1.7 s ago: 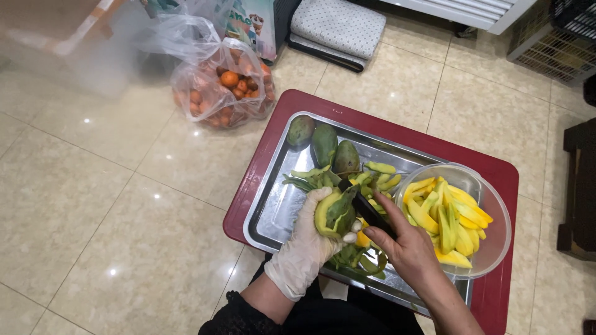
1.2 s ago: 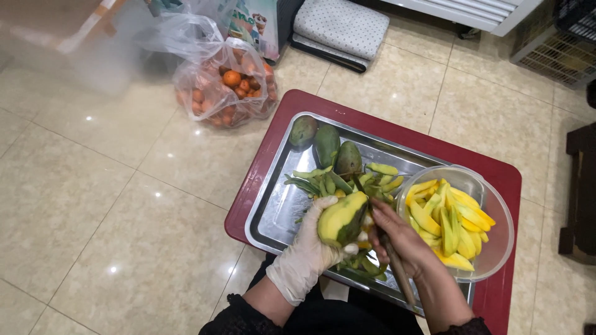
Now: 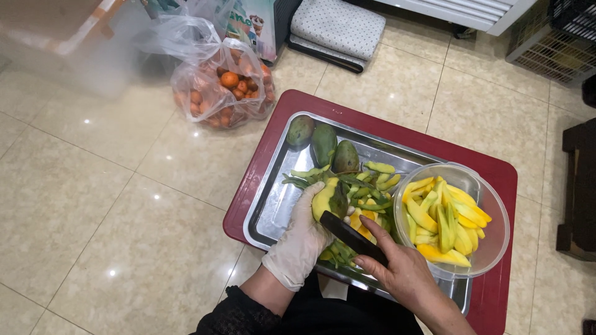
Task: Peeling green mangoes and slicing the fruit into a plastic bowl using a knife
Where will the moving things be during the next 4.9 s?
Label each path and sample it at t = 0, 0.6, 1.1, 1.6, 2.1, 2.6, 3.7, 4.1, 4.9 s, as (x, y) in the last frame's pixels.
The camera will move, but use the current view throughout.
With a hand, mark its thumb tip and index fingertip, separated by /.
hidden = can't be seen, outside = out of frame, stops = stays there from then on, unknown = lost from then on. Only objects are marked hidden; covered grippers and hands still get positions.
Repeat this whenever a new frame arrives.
partly peeled green mango: (330, 201) (337, 197) (329, 194) (336, 197) (340, 202) (342, 218) (323, 203) (326, 199) (332, 203)
dark-bladed kitchen knife: (359, 242) (355, 218) (361, 226) (369, 222) (375, 218) (368, 200) (384, 257) (358, 241) (362, 228)
left hand: (322, 182)/(337, 189) (327, 181)/(331, 175) (324, 177)/(328, 168) (330, 181)/(333, 174) (335, 182)/(347, 178) (344, 191)/(351, 198) (311, 188)/(340, 195) (315, 181)/(336, 184) (325, 188)/(324, 180)
right hand: (357, 258)/(364, 218) (352, 229)/(357, 197) (359, 238)/(368, 205) (367, 235)/(376, 202) (373, 231)/(380, 198) (364, 210)/(368, 184) (375, 233)/(366, 214) (357, 259)/(363, 218) (359, 240)/(369, 206)

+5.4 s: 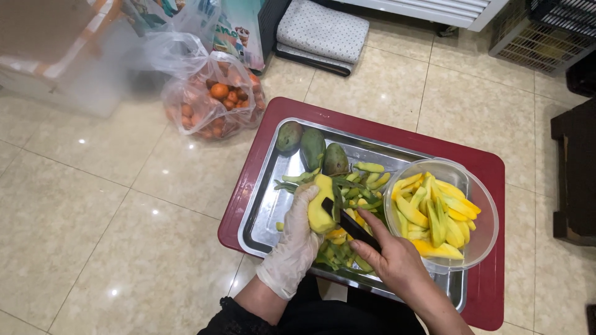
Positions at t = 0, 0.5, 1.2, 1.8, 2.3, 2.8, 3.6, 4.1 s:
partly peeled green mango: (322, 203) (322, 200) (326, 208) (335, 228) (329, 237) (326, 227) (334, 206) (342, 207)
dark-bladed kitchen knife: (356, 229) (361, 233) (358, 222) (379, 240) (372, 214) (372, 227) (366, 252) (371, 251)
left hand: (314, 189)/(315, 185) (313, 187)/(315, 180) (317, 193)/(319, 183) (336, 206)/(339, 203) (332, 215)/(351, 218) (328, 210)/(350, 195) (323, 191)/(337, 194) (335, 188)/(342, 187)
right hand: (354, 241)/(360, 209) (360, 246)/(362, 213) (355, 234)/(360, 202) (357, 204)/(350, 188) (358, 221)/(374, 186) (363, 238)/(381, 193) (366, 269)/(376, 226) (371, 268)/(382, 226)

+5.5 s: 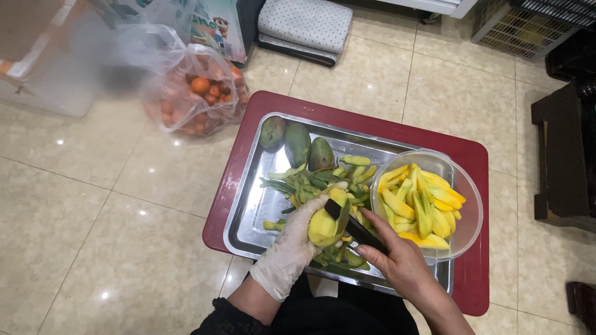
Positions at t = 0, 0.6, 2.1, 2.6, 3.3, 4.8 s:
partly peeled green mango: (328, 220) (333, 239) (315, 204) (343, 205) (356, 214) (354, 214)
dark-bladed kitchen knife: (360, 233) (355, 213) (374, 230) (372, 255) (372, 250) (361, 236)
left hand: (326, 194)/(343, 184) (336, 212)/(356, 213) (305, 181)/(305, 175) (331, 175)/(342, 183) (347, 186)/(359, 190) (349, 188)/(359, 194)
right hand: (359, 248)/(364, 211) (354, 232)/(356, 198) (373, 226)/(380, 189) (380, 258)/(367, 219) (372, 256)/(374, 216) (361, 253)/(371, 220)

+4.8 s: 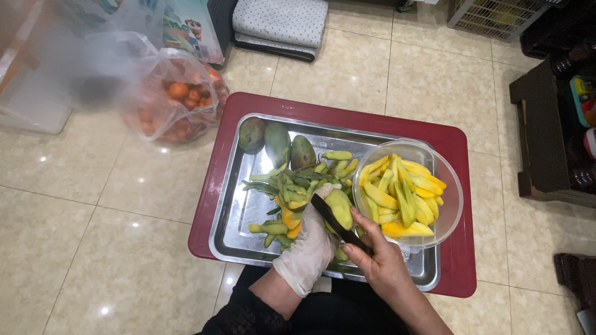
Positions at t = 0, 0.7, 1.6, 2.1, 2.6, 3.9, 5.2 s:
partly peeled green mango: (337, 210) (338, 213) (335, 214) (316, 224) (311, 225) (323, 227) (331, 233)
dark-bladed kitchen knife: (345, 233) (344, 231) (349, 237) (338, 237) (331, 236) (341, 229) (349, 237)
left hand: (330, 185)/(340, 190) (320, 187)/(340, 188) (319, 188)/(339, 187) (314, 223)/(323, 188) (322, 234)/(321, 189) (317, 222)/(329, 190) (332, 239)/(340, 191)
right hand: (345, 249)/(353, 215) (348, 245)/(352, 212) (349, 239)/(352, 198) (332, 255)/(340, 202) (329, 255)/(333, 201) (336, 252)/(338, 200) (331, 259)/(338, 197)

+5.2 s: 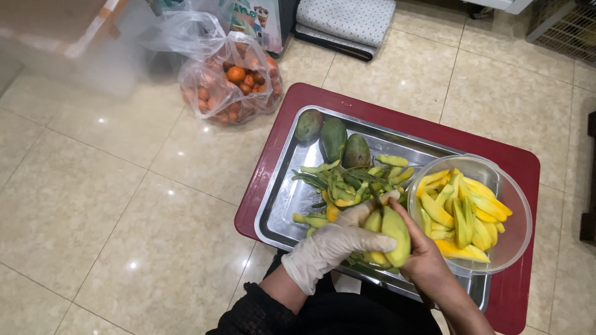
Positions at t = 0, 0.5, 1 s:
partly peeled green mango: (386, 236) (397, 237) (423, 223)
dark-bladed kitchen knife: (399, 244) (409, 244) (458, 242)
left hand: (392, 242)/(399, 196) (400, 240)/(407, 191) (428, 216)/(441, 196)
right hand: (376, 262)/(392, 202) (389, 262)/(400, 209) (446, 226)/(441, 208)

